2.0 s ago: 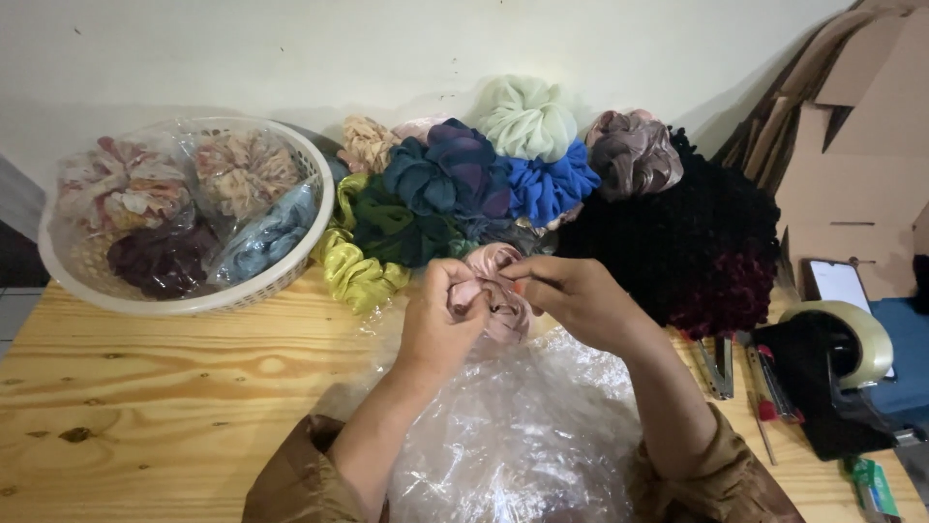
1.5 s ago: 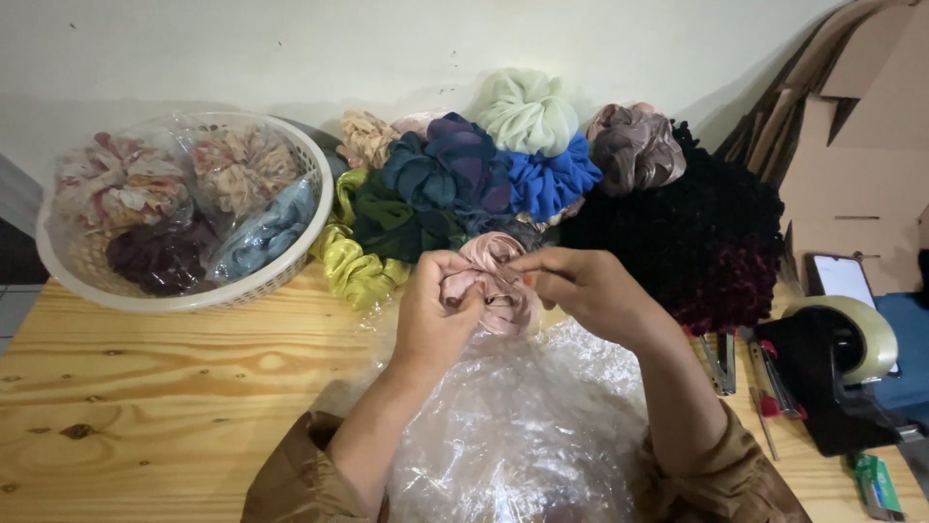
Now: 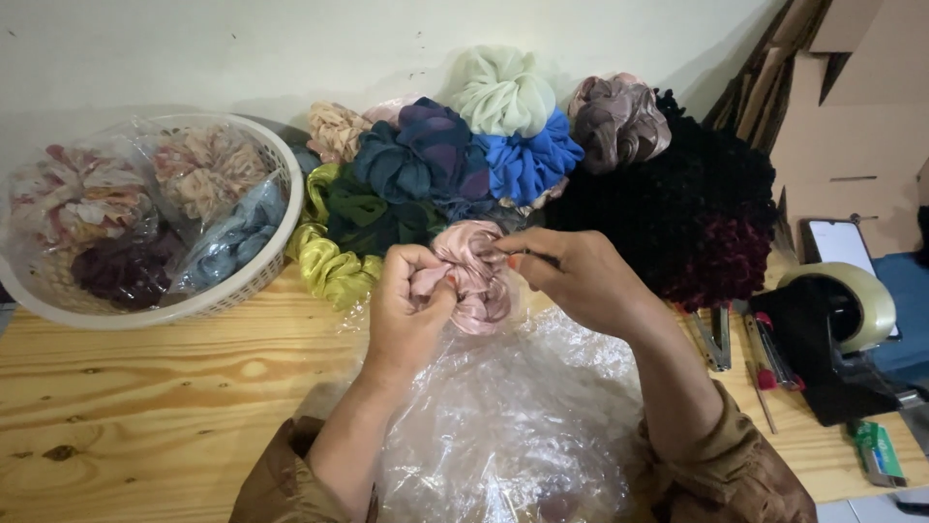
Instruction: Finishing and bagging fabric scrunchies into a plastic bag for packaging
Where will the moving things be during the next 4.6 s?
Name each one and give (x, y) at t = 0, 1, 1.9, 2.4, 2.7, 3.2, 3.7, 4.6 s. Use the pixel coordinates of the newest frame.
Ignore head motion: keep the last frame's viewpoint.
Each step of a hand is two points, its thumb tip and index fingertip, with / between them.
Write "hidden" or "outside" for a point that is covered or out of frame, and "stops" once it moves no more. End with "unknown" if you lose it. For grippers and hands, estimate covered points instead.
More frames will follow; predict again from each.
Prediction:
pink satin scrunchie: (467, 276) (479, 265) (452, 255) (464, 255) (463, 255) (459, 256) (462, 257) (478, 256)
small black thread snips: (525, 256) (523, 259) (506, 289) (495, 282) (508, 276) (513, 269) (519, 271) (503, 302)
left hand: (446, 285)/(433, 269) (452, 262)/(463, 270) (460, 272)/(440, 248) (467, 291)/(448, 251) (466, 291)/(451, 250) (462, 290)/(448, 250) (462, 291)/(444, 250) (484, 306)/(481, 264)
right hand: (519, 267)/(486, 247) (482, 294)/(473, 294) (477, 309)/(487, 313) (495, 295)/(464, 260) (503, 283)/(472, 260) (510, 275)/(478, 254) (521, 280)/(489, 262) (496, 308)/(461, 288)

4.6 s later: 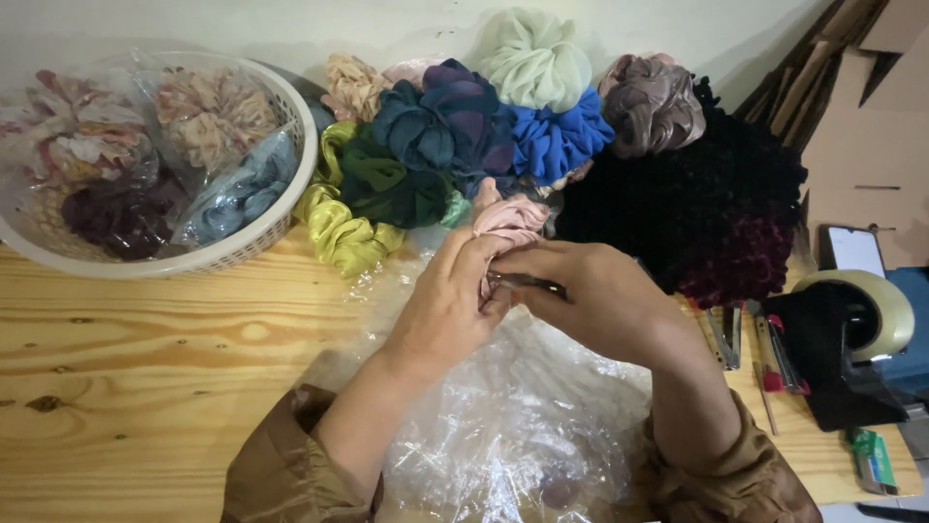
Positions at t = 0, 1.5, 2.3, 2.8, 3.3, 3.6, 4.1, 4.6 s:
pink satin scrunchie: (502, 232) (507, 243) (498, 248) (492, 244) (490, 266) (485, 270) (488, 264) (492, 253)
small black thread snips: (528, 282) (527, 280) (549, 264) (543, 259) (530, 261) (525, 274) (527, 258) (528, 259)
left hand: (503, 285)/(507, 241) (519, 290)/(508, 244) (505, 280)/(493, 247) (491, 269)/(474, 248) (479, 264)/(481, 253) (463, 237)/(467, 236) (466, 244)/(468, 255) (489, 262)/(492, 223)
right hand: (521, 288)/(484, 264) (533, 288)/(498, 271) (548, 274)/(518, 257) (531, 269)/(506, 237) (520, 268)/(490, 232) (511, 285)/(481, 249) (530, 262)/(497, 238) (519, 264)/(485, 250)

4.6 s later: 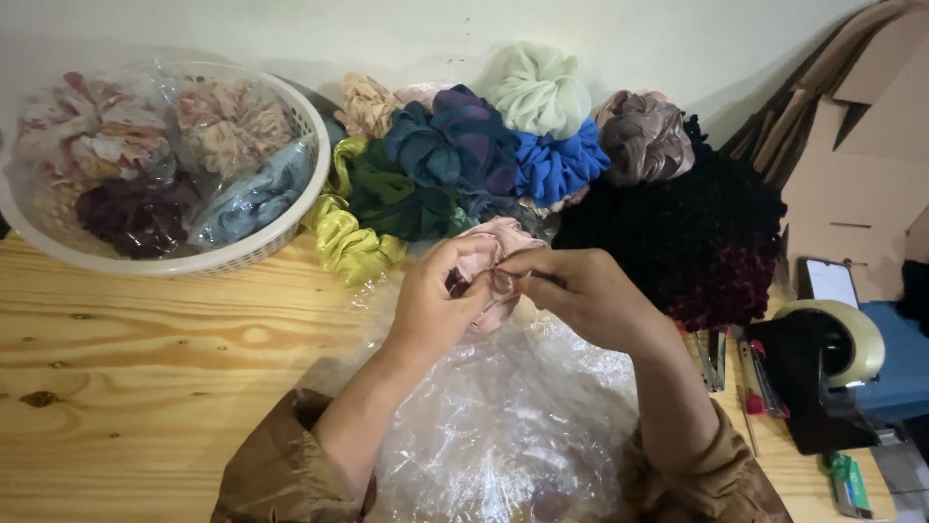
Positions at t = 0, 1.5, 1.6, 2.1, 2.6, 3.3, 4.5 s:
pink satin scrunchie: (495, 269) (501, 282) (500, 281) (485, 273) (497, 268) (503, 268) (482, 252)
small black thread snips: (531, 276) (524, 277) (521, 277) (540, 275) (536, 272) (541, 269) (559, 273)
left hand: (491, 278)/(496, 240) (460, 269)/(484, 269) (460, 267)/(485, 266) (481, 274)/(455, 223) (466, 262)/(471, 263) (484, 270)/(466, 258) (476, 274)/(489, 257)
right hand: (522, 280)/(491, 265) (530, 280)/(494, 258) (533, 280)/(498, 262) (541, 276)/(507, 265) (536, 278)/(507, 261) (527, 279)/(498, 252) (545, 284)/(514, 266)

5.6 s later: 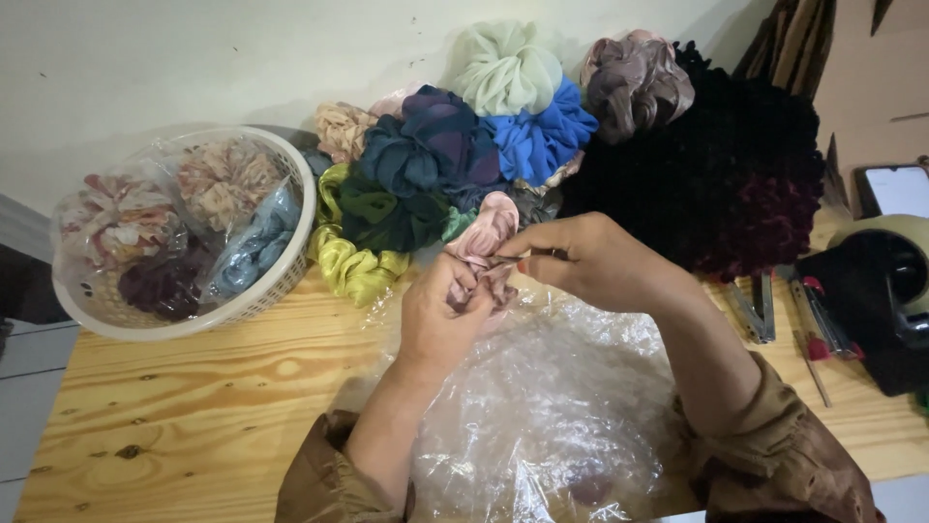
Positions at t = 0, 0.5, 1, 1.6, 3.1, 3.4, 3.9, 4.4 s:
small black thread snips: (528, 256) (536, 244) (530, 252) (512, 242) (540, 253) (545, 244) (543, 244) (542, 251)
left hand: (488, 285)/(470, 289) (479, 282)/(456, 240) (483, 281)/(459, 254) (477, 279)/(455, 253) (463, 285)/(450, 247) (469, 285)/(458, 248) stops
right hand: (529, 263)/(496, 257) (533, 261)/(490, 241) (533, 258)/(498, 258) (528, 238)/(506, 246) (538, 231)/(512, 250) (547, 226)/(514, 237) (545, 220)/(505, 225) (522, 248)/(498, 216)

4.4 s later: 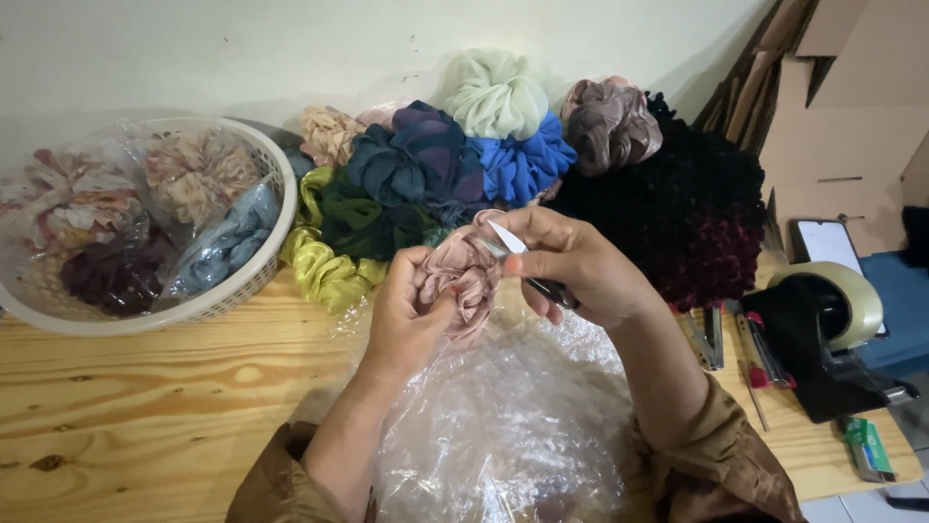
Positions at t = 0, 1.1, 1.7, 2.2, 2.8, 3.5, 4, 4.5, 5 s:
small black thread snips: (528, 267) (507, 258) (500, 260) (511, 263) (503, 261) (500, 258) (510, 268) stops
left hand: (452, 297)/(444, 261) (450, 294)/(442, 260) (447, 291)/(439, 258) (445, 288)/(435, 257) (442, 289)/(431, 260) (452, 297)/(452, 290) (474, 302)/(448, 302) (460, 291)/(485, 280) (472, 290)/(454, 294)
right hand: (511, 263)/(488, 231) (516, 249)/(472, 226) (502, 265)/(486, 255) (512, 247)/(481, 245) (511, 260)/(484, 247) (513, 252)/(472, 240) (506, 237)/(479, 274) (507, 233)/(503, 274) (510, 240)/(500, 280)

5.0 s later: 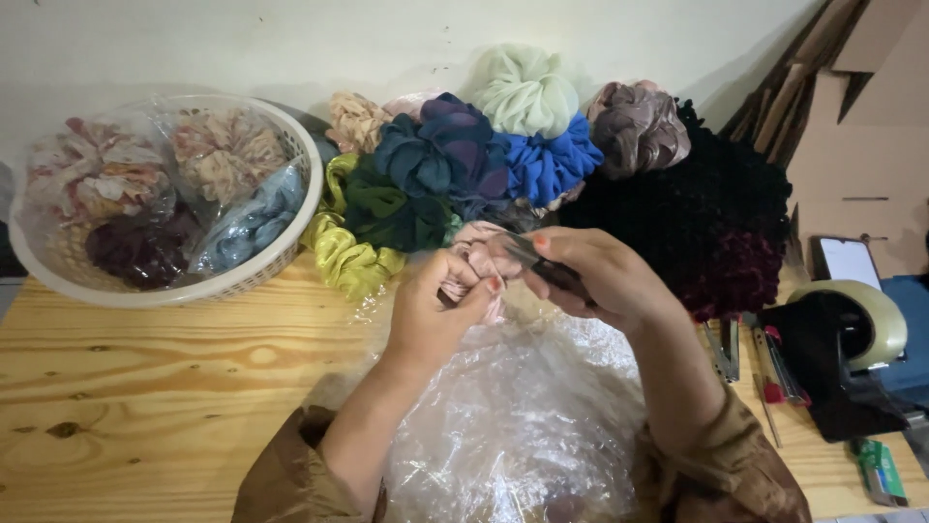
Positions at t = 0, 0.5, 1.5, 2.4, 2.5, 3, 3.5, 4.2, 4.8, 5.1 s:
small black thread snips: (543, 266) (510, 279) (513, 268) (522, 259) (524, 259) (537, 254) (543, 284) (512, 266) (505, 276) (506, 271)
left hand: (495, 285)/(477, 288) (477, 276)/(462, 273) (474, 279)/(467, 277) (455, 268)/(448, 263) (454, 269)/(448, 263) (453, 275)/(450, 268) (453, 268)/(484, 261) (456, 277)/(480, 278) (464, 277)/(471, 270) (488, 273)/(474, 279)
right hand: (541, 237)/(527, 277) (522, 278)/(492, 267) (530, 268)/(497, 272) (545, 266)/(512, 254) (544, 260)/(511, 249) (556, 265)/(523, 256) (533, 292)/(499, 279) (525, 262)/(495, 251) (525, 271)/(490, 266) (522, 262)/(489, 276)

